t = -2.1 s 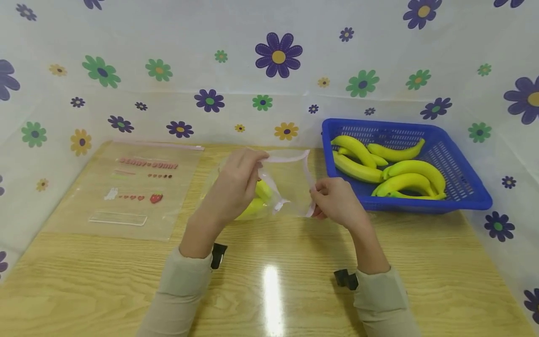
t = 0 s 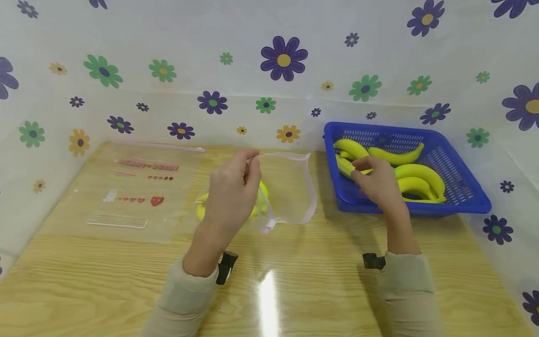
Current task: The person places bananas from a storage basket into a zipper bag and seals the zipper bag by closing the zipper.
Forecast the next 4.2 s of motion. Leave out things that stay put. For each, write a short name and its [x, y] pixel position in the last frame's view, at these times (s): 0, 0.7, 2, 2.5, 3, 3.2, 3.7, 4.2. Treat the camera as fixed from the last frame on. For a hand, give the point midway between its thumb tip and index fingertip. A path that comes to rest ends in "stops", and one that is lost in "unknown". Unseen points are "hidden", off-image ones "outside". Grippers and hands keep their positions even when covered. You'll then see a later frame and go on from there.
thick yellow banana: [348, 168] [347, 167] [344, 163] [349, 151] [369, 145] [376, 147] [379, 152] [340, 184]
right hand: [338, 168] [336, 172] [337, 174] [340, 160] [353, 150] [356, 153] [363, 151] [325, 181]

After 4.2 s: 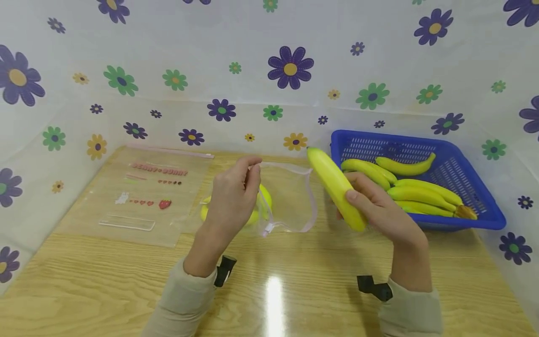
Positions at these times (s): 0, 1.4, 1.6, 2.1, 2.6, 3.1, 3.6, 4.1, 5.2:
thick yellow banana: [337, 189] [315, 211] [314, 213] [310, 213] [308, 211] [306, 208] [305, 219] [303, 217] [291, 202]
right hand: [328, 188] [308, 211] [305, 210] [302, 216] [301, 212] [299, 208] [301, 216] [300, 221] [300, 204]

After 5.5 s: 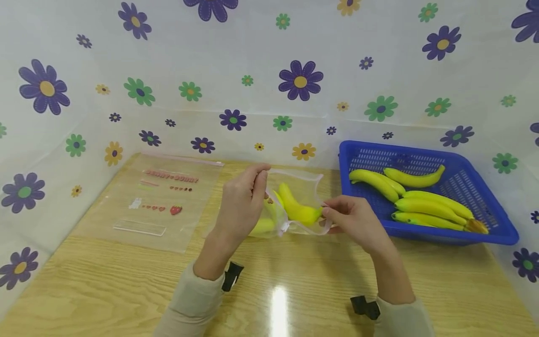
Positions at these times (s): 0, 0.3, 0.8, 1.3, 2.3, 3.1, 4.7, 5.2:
clear zipper bag with pink zipper: [278, 204] [280, 202] [280, 198] [267, 181] [288, 208] [284, 206] [281, 208] [280, 209]
thick yellow banana: [297, 209] [299, 204] [293, 198] [278, 177] [296, 206] [296, 203] [288, 207] [288, 207]
left hand: [260, 171] [261, 170] [265, 155] [259, 122] [274, 187] [269, 185] [263, 179] [264, 177]
right hand: [311, 207] [314, 197] [310, 176] [312, 149] [306, 185] [315, 172] [368, 178] [367, 187]

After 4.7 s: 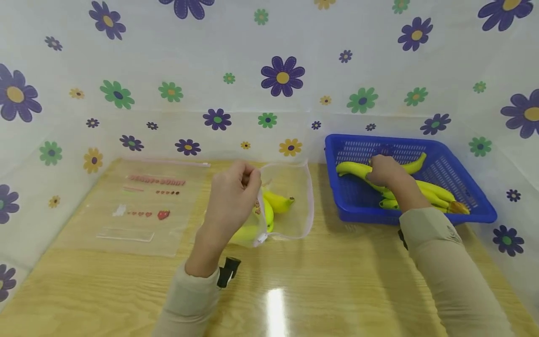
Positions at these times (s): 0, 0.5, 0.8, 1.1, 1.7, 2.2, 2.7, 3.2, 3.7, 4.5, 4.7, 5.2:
thick yellow banana: [279, 202] [279, 202] [279, 202] [279, 202] [279, 202] [279, 202] [279, 202] [279, 202] [279, 202] [272, 193] [278, 198] [280, 201]
long curved yellow banana: [362, 171] [360, 170] [358, 164] [360, 142] [346, 157] [306, 189] [295, 201] [291, 209] [283, 215] [269, 204] stops
right hand: [354, 171] [354, 180] [356, 172] [356, 154] [350, 172] [315, 185] [306, 191] [301, 199] [298, 207] [296, 190] stops

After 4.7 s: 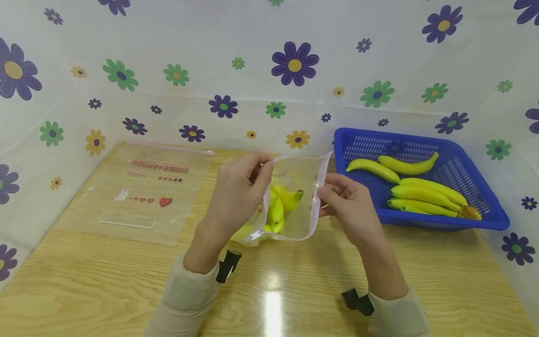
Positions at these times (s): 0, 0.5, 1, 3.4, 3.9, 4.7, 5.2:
clear zipper bag with pink zipper: [280, 200] [279, 201] [281, 198] [269, 187] [273, 190] stops
slender curved yellow banana: [374, 168] [374, 168] [374, 168] [397, 134] [381, 130] [323, 189] [314, 188]
left hand: [264, 166] [266, 166] [268, 165] [245, 140] [259, 146] [264, 154] [264, 152]
right hand: [306, 183] [307, 185] [309, 185] [385, 148] [372, 149] [333, 167] [323, 169]

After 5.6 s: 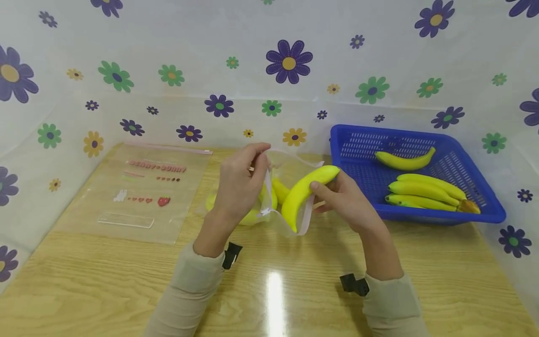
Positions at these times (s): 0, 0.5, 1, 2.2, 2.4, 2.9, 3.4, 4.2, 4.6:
clear zipper bag with pink zipper: [269, 193] [270, 193] [272, 193] [283, 192] [281, 192] [281, 190] [278, 192] [288, 188] [284, 192]
thick yellow banana: [281, 191] [281, 191] [280, 188] [298, 188] [297, 187] [300, 188] [300, 190] hidden hidden
slender curved yellow banana: [302, 191] [300, 189] [301, 186] [287, 196] [287, 196] [288, 194] [291, 195] [295, 182] [290, 184]
left hand: [259, 152] [259, 150] [261, 154] [271, 159] [272, 162] [263, 188] [268, 223] [260, 226] [246, 200]
right hand: [301, 179] [300, 183] [305, 179] [313, 170] [312, 169] [313, 167] [311, 167] [328, 157] [324, 160]

